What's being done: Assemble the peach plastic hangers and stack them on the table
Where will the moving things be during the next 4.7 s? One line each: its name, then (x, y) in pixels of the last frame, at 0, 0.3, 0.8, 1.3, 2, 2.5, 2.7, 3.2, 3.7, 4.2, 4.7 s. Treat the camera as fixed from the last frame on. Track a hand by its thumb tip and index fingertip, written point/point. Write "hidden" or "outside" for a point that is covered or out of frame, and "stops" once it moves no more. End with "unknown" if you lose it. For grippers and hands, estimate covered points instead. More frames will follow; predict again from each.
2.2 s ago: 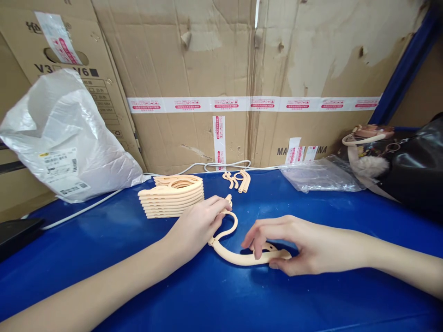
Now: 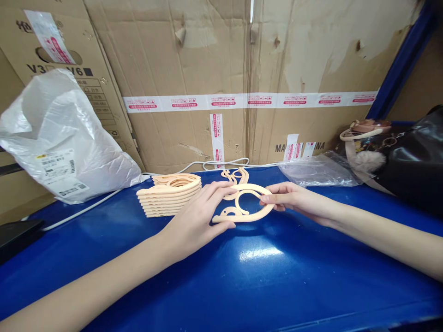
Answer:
peach folding hanger: (244, 204) (243, 204) (242, 207) (242, 205) (224, 184) (169, 175) (170, 176) stops
left hand: (233, 221)/(240, 194) (233, 222)/(240, 192) (235, 227)/(243, 193) (231, 221)/(241, 189) (213, 201)/(220, 164) (164, 182)/(171, 161) (164, 181)/(172, 163) (166, 183)/(174, 164) (156, 169)/(164, 154) (157, 172)/(161, 174) (157, 173)/(160, 173)
right hand: (260, 203)/(263, 208) (260, 202)/(262, 209) (258, 203)/(264, 211) (258, 201)/(260, 210) (264, 177)/(250, 198) (251, 232)/(237, 208) stops

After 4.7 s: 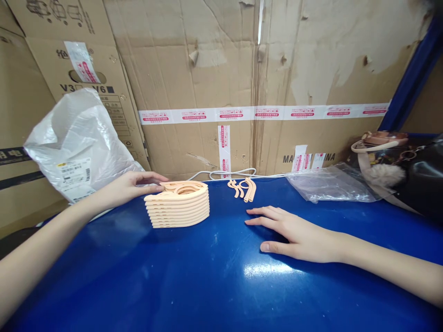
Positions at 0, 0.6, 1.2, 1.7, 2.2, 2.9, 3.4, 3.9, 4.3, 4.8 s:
peach hanger hook: (244, 184) (244, 184) (244, 184) (244, 184) (244, 184) (244, 184) (244, 184) (244, 184) (244, 184) (255, 190)
peach curved hanger arm: (249, 190) (249, 190) (253, 213) (269, 213) (278, 212) (273, 214) (283, 216) (278, 241) stops
peach curved hanger arm: (253, 189) (253, 189) (258, 213) (275, 213) (284, 211) (277, 212) (287, 212) (277, 235) (276, 241) (276, 241)
small peach hanger extension: (237, 191) (237, 191) (237, 191) (232, 186) (240, 206) (236, 217) (232, 214) (233, 210) (241, 204) (232, 211)
small peach hanger extension: (242, 190) (242, 190) (242, 190) (233, 184) (244, 205) (241, 214) (237, 211) (238, 205) (244, 202) (237, 207)
left hand: (167, 185)/(170, 184) (220, 214)/(234, 205) (244, 236)/(249, 217) (256, 202)/(248, 193) (272, 248)/(252, 219) (271, 272)/(252, 230) (258, 247)/(245, 218) (257, 240)/(246, 213) (256, 238)/(251, 214) (250, 239)/(249, 244)
right hand: (262, 250)/(245, 225) (253, 197)/(250, 190) (244, 204)/(243, 200) (262, 205)/(261, 201) (267, 203)/(259, 194) (257, 211)/(244, 205) (278, 216)/(285, 210) (279, 246)/(278, 240) (260, 194)/(253, 192) (259, 187)/(260, 188)

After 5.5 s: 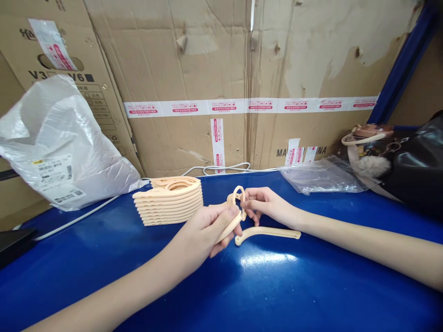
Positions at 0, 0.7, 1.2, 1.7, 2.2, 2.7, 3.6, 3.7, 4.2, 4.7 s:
peach hanger hook: (239, 196) (248, 189) (245, 195) (244, 189) (245, 185) (247, 186) (248, 197) (248, 198) (245, 199) (240, 199)
peach curved hanger arm: (226, 231) (236, 220) (240, 221) (238, 219) (238, 219) (234, 220) (239, 230) (240, 230) (237, 229) (230, 227)
left hand: (241, 206)/(240, 237) (241, 225)/(235, 234) (243, 227)/(247, 221) (241, 226)/(244, 224) (240, 227)/(240, 226) (238, 222)/(241, 200) (242, 233)/(251, 218) (241, 235)/(250, 221) (240, 232)/(243, 222) (239, 225)/(239, 227)
right hand: (241, 205)/(243, 209) (247, 194)/(241, 181) (245, 197)/(234, 186) (244, 200)/(238, 200) (244, 197)/(243, 199) (246, 196)/(241, 194) (249, 211)/(245, 215) (248, 211)/(246, 216) (244, 210)/(245, 215) (241, 206)/(240, 208)

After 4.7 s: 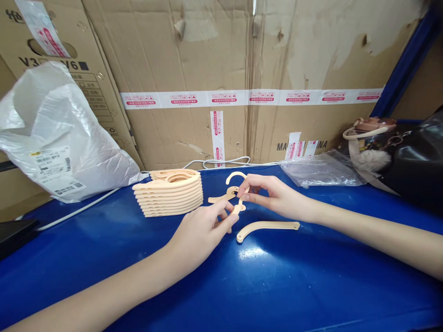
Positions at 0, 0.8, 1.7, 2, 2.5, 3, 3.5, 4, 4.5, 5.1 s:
peach hanger hook: (239, 185) (239, 194) (238, 193) (240, 195) (241, 195) (242, 193) (245, 198) (248, 203) (248, 207) (262, 206)
peach curved hanger arm: (229, 218) (214, 238) (214, 240) (215, 242) (215, 241) (215, 242) (222, 239) (206, 232) (212, 231) (267, 221)
peach curved hanger arm: (267, 225) (253, 227) (259, 218) (261, 222) (267, 219) (266, 221) (265, 223) (257, 208) (256, 207) (258, 197)
left hand: (238, 215)/(238, 218) (240, 224)/(246, 214) (241, 210)/(247, 212) (243, 211)/(250, 218) (244, 212)/(252, 218) (243, 212)/(252, 212) (243, 218)/(246, 234) (245, 230)/(245, 230) (254, 245)/(252, 232) (242, 226)/(246, 207)
right hand: (241, 197)/(239, 199) (254, 229)/(250, 232) (252, 226)/(257, 227) (252, 231)/(247, 223) (251, 228)/(251, 222) (252, 231)/(252, 227) (250, 232)/(257, 238) (254, 231)/(256, 202) (255, 214)/(257, 217) (269, 196)/(267, 200)

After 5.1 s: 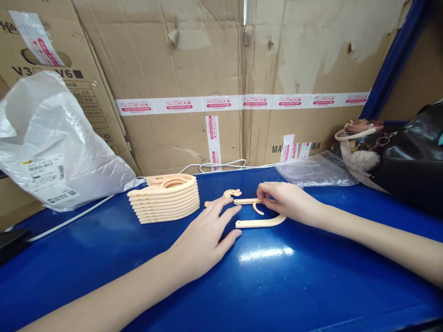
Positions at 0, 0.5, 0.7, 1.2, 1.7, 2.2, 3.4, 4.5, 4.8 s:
peach hanger hook: (258, 208) (259, 199) (260, 194) (262, 195) (262, 194) (262, 193) (258, 198) (255, 202) (246, 198)
peach curved hanger arm: (263, 223) (250, 221) (248, 218) (254, 222) (253, 223) (254, 219) (253, 225) (255, 229) (250, 214)
peach curved hanger arm: (254, 200) (251, 201) (258, 191) (262, 192) (262, 187) (262, 188) (258, 192) (256, 195) (243, 190)
small peach hanger extension: (221, 199) (225, 200) (230, 204) (231, 207) (228, 202) (226, 220) (231, 230) (234, 234) (225, 225)
left hand: (238, 230)/(241, 210) (227, 221)/(229, 204) (211, 217)/(224, 211) (208, 218)/(220, 209) (206, 218)/(221, 209) (228, 229)/(226, 237) (234, 234)/(220, 233) (237, 237)/(229, 244) (231, 225)/(227, 227)
right hand: (264, 198)/(262, 202) (254, 225)/(262, 228) (255, 222)/(260, 224) (257, 226)/(256, 223) (255, 227)/(249, 224) (252, 225)/(253, 225) (250, 232)/(246, 232) (248, 239)/(245, 238) (256, 197)/(258, 200)

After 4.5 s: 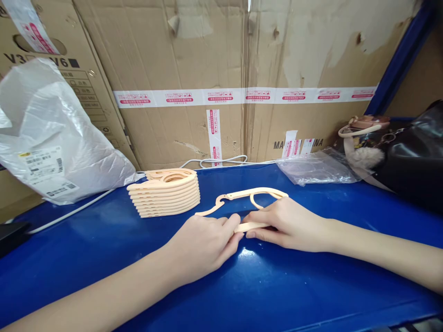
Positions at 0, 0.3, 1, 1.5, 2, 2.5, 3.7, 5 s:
peach hanger hook: (257, 197) (247, 193) (256, 206) (255, 194) (255, 192) (255, 192) (268, 234) (225, 229)
peach curved hanger arm: (256, 225) (251, 210) (260, 221) (266, 238) (264, 234) (263, 238) (264, 254) (222, 208)
peach curved hanger arm: (258, 191) (244, 186) (252, 197) (258, 187) (260, 186) (262, 187) (266, 227) (232, 264)
small peach hanger extension: (235, 230) (226, 220) (207, 216) (202, 211) (240, 204) (255, 221) hidden (230, 212)
small peach hanger extension: (215, 207) (215, 207) (215, 207) (215, 207) (215, 207) (215, 207) (215, 207) (263, 192)
left hand: (238, 233)/(230, 239) (232, 221)/(227, 223) (235, 228)/(233, 223) (229, 259)/(234, 258) (229, 231)/(242, 236) (226, 233)/(244, 245) (238, 252)/(257, 254) (213, 212)/(216, 217)
right hand: (250, 235)/(246, 234) (259, 193)/(259, 196) (257, 201)/(259, 196) (257, 193)/(255, 189) (259, 190)/(257, 185) (261, 190)/(259, 185) (250, 213)/(244, 209) (256, 200)/(248, 192)

